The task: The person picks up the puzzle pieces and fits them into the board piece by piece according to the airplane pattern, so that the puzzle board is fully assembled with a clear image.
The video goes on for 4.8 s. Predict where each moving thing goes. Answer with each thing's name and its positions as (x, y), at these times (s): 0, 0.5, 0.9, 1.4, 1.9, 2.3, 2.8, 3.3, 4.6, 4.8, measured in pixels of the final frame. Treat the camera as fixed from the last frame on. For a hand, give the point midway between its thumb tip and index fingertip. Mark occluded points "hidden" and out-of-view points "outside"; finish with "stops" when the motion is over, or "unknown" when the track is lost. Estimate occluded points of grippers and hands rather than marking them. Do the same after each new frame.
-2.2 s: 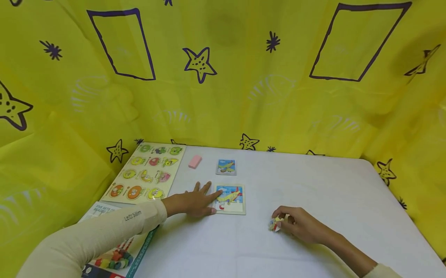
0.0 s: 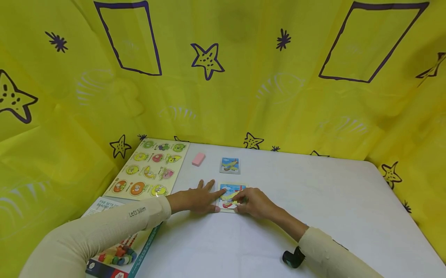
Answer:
right hand: (237, 206) (237, 206) (238, 206) (238, 206) (238, 207) (238, 207) (255, 201) (299, 222) (310, 233) (311, 235)

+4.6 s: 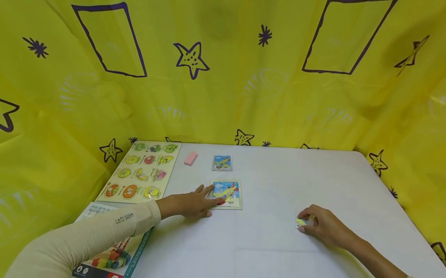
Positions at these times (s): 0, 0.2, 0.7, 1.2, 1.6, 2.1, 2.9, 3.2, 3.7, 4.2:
yellow and blue jigsaw piece: (301, 222) (301, 223) (302, 223) (301, 222) (291, 219) (263, 213) (234, 199) stops
right hand: (301, 224) (302, 226) (303, 224) (302, 224) (293, 219) (266, 212) (240, 201) (238, 202) stops

